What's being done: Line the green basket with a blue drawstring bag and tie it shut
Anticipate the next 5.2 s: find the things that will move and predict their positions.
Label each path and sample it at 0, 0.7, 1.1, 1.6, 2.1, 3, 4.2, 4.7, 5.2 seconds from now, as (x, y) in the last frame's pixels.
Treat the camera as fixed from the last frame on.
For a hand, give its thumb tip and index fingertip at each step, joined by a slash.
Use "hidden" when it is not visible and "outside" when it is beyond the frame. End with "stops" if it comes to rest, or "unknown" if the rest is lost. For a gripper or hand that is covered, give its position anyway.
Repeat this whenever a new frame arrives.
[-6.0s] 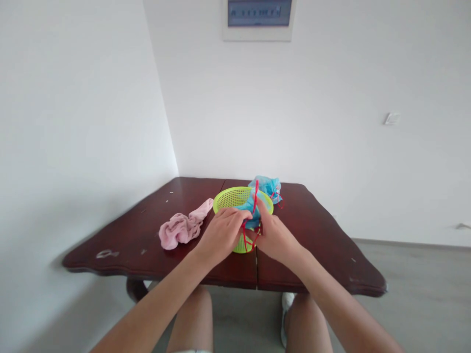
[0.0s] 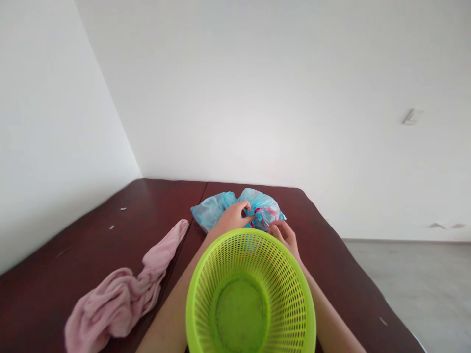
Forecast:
blue drawstring bag: (262, 209) (249, 209) (248, 209) (247, 210) (243, 210) (253, 208) (255, 211) (248, 210) (250, 211)
left hand: (253, 216)/(249, 214) (235, 197)/(232, 201) (239, 197)/(234, 195) (238, 195)/(236, 197) (229, 185)/(226, 193) (242, 199)/(243, 190) (227, 185)/(224, 194) (193, 172)/(220, 187) (233, 215)/(231, 213)
right hand: (266, 220)/(265, 220) (253, 202)/(256, 194) (261, 199)/(258, 203) (257, 211)/(255, 205) (260, 200)/(256, 207) (257, 210)/(256, 205) (298, 188)/(302, 203) (276, 194)/(275, 196) (263, 200)/(265, 206)

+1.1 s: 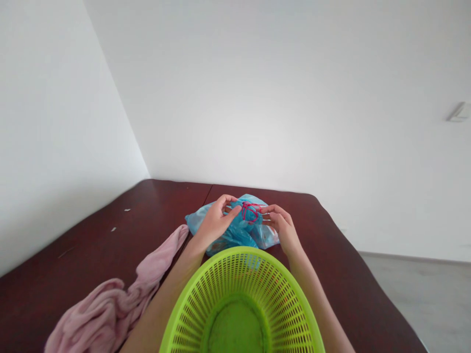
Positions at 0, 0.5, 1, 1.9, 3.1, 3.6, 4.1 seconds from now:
left hand: (240, 207)/(236, 203) (239, 205)/(239, 207) (229, 194)/(226, 202) (242, 213)/(245, 200) (227, 193)/(224, 203) (187, 179)/(218, 196) (231, 230)/(230, 227)
right hand: (266, 211)/(263, 215) (261, 224)/(259, 217) (264, 212)/(260, 220) (261, 223)/(261, 217) (312, 203)/(316, 222) (284, 209)/(282, 209) (268, 214)/(270, 220)

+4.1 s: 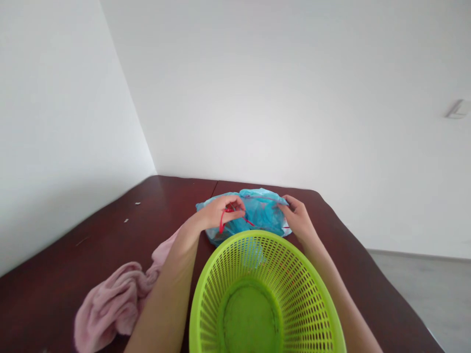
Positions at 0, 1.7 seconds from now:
left hand: (245, 215)/(242, 213) (219, 190)/(218, 186)
right hand: (278, 201)/(279, 207) (313, 197)/(320, 203)

